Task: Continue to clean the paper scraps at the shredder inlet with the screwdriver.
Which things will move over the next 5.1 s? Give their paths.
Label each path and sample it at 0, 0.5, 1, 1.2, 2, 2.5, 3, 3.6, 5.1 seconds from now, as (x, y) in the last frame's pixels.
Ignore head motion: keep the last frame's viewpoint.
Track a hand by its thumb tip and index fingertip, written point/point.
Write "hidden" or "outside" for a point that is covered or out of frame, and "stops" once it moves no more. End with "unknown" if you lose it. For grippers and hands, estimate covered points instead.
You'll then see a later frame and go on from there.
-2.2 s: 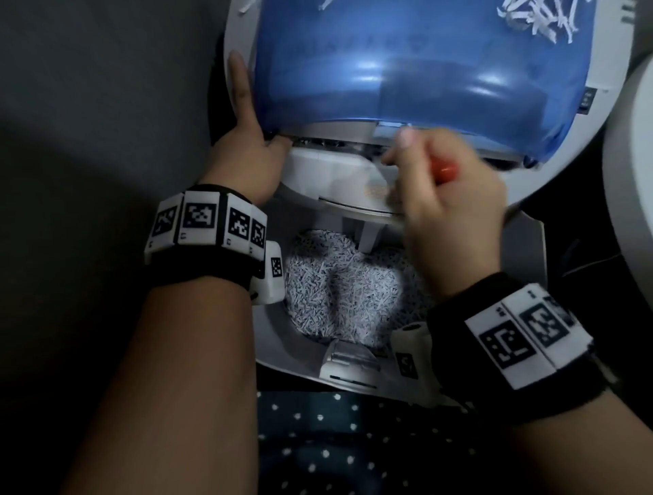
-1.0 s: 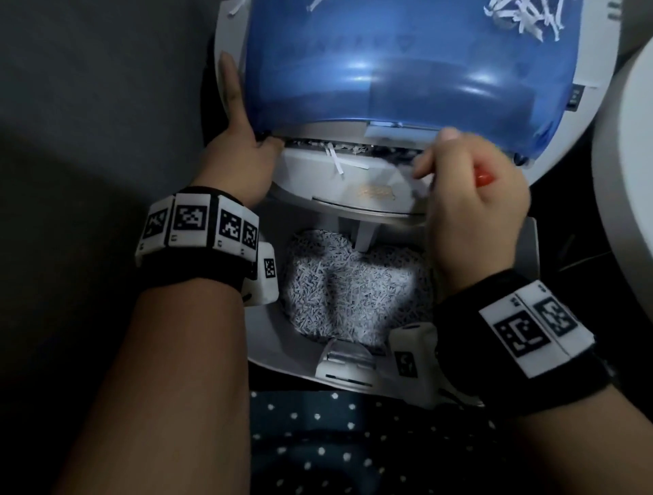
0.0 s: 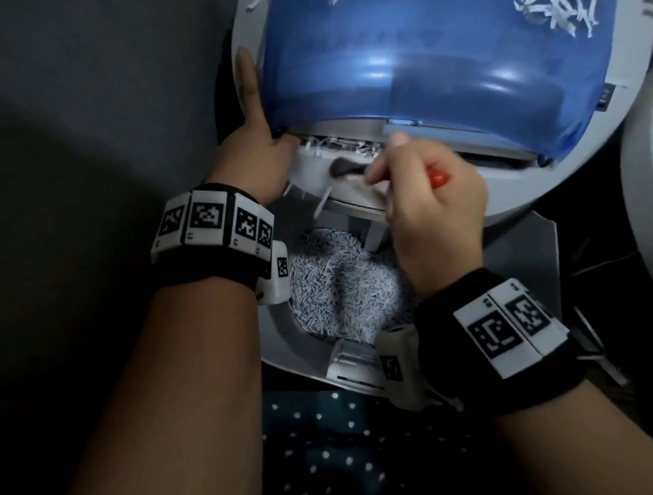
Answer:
red-handled brush tool: (423, 177) (401, 172) (391, 181) (442, 168) (454, 169) (531, 166) (474, 178) (391, 180) (370, 179)
right hand: (395, 135)/(371, 179) (377, 135)/(360, 169) (367, 141)/(353, 180) (411, 126)/(388, 176) (424, 121)/(394, 166) (505, 116)/(458, 171) (444, 130)/(413, 173) (358, 146)/(339, 168) (339, 144)/(337, 184)

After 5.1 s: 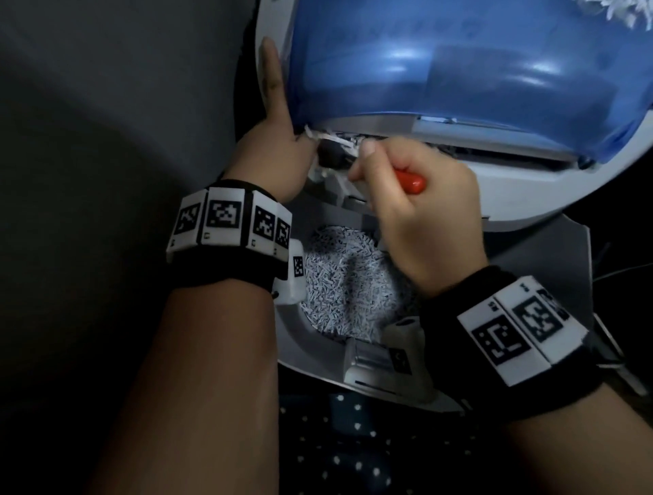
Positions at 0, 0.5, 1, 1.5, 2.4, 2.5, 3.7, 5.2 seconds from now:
red-handled brush tool: (401, 178) (456, 159) (432, 166) (388, 174) (428, 163) (400, 169) (435, 172) (509, 164)
right hand: (370, 140)/(364, 183) (431, 112)/(417, 171) (401, 113)/(388, 161) (361, 145)/(350, 153) (404, 150)/(388, 146) (374, 151)/(355, 150) (403, 147)/(381, 153) (469, 139)/(446, 148)

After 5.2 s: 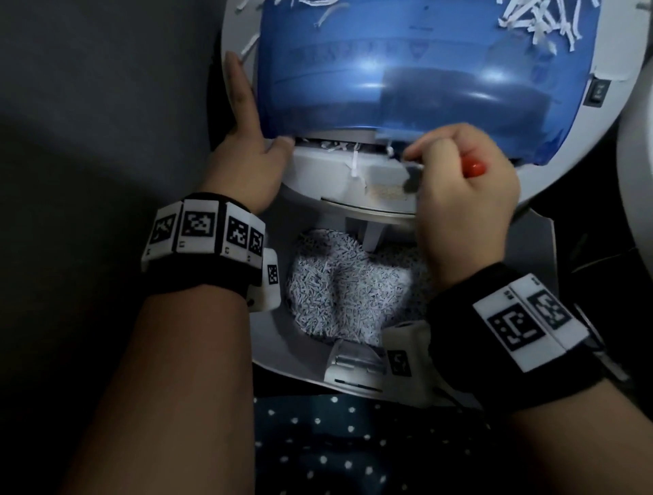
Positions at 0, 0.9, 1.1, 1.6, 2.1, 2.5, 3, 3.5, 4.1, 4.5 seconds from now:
red-handled brush tool: (465, 165) (424, 176) (397, 186) (500, 161) (431, 184) (427, 182) (388, 181) (429, 173) (384, 182) (402, 176)
right hand: (428, 143)/(406, 152) (396, 144)/(376, 168) (359, 147)/(337, 166) (495, 121)/(463, 166) (407, 154)/(402, 173) (391, 149)/(378, 165) (365, 157)/(355, 161) (393, 131)/(370, 161) (350, 140)/(326, 169) (364, 128)/(342, 166)

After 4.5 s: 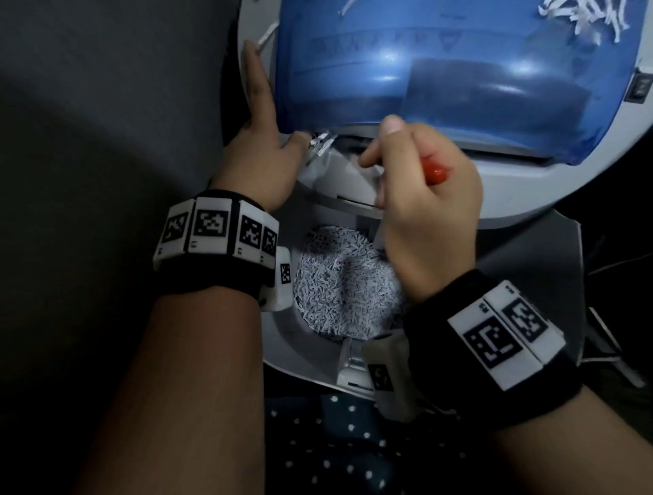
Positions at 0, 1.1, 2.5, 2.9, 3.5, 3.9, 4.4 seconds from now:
red-handled brush tool: (428, 170) (418, 178) (491, 157) (527, 150) (419, 178) (417, 176) (458, 162)
right hand: (390, 119)/(365, 159) (381, 126)/(365, 161) (462, 94)/(416, 154) (525, 103)/(483, 153) (389, 144)/(376, 156) (381, 136)/(356, 151) (426, 120)/(401, 152)

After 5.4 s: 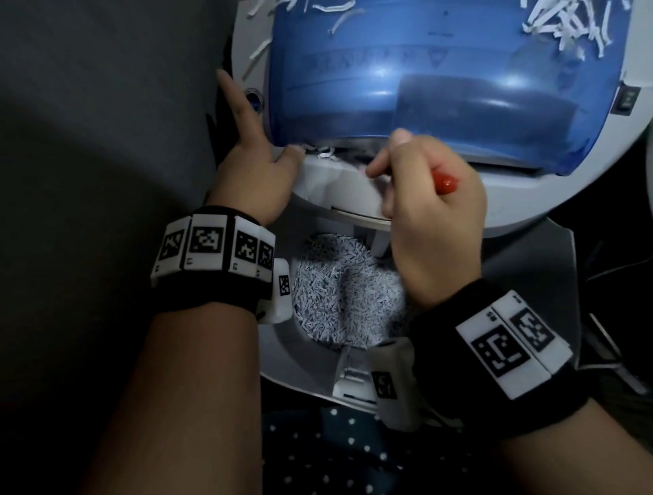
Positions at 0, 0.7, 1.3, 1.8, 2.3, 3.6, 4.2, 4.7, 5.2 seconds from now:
red-handled brush tool: (439, 181) (408, 182) (486, 159) (435, 190) (477, 177) (443, 181) (385, 193) (429, 184) (545, 161)
right hand: (398, 133)/(370, 174) (375, 151)/(356, 161) (535, 86)/(446, 152) (411, 150)/(391, 176) (445, 134)/(414, 174) (416, 139)/(389, 172) (346, 161)/(327, 172) (390, 135)/(359, 165) (579, 97)/(496, 165)

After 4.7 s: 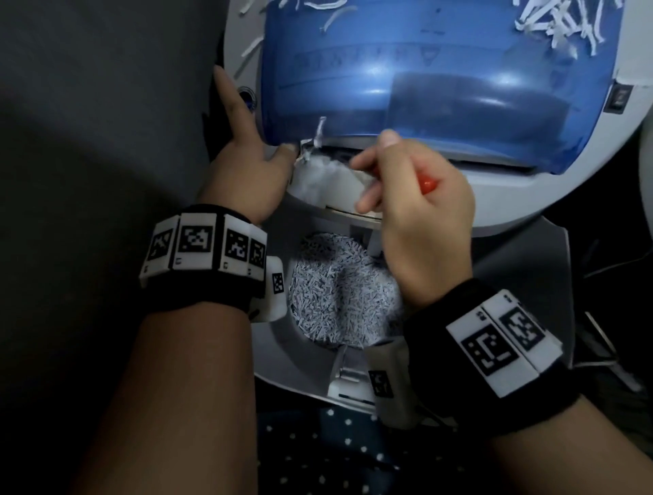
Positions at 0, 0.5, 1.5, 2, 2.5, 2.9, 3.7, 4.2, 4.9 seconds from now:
red-handled brush tool: (422, 183) (538, 159) (391, 188) (419, 181) (393, 184) (485, 164) (380, 190) (416, 184) (374, 201)
right hand: (384, 133)/(353, 164) (572, 95)/(490, 163) (371, 157)/(359, 173) (378, 136)/(357, 171) (353, 142)/(340, 176) (454, 111)/(413, 175) (351, 165)/(341, 172) (372, 158)/(350, 173) (340, 166)/(332, 208)

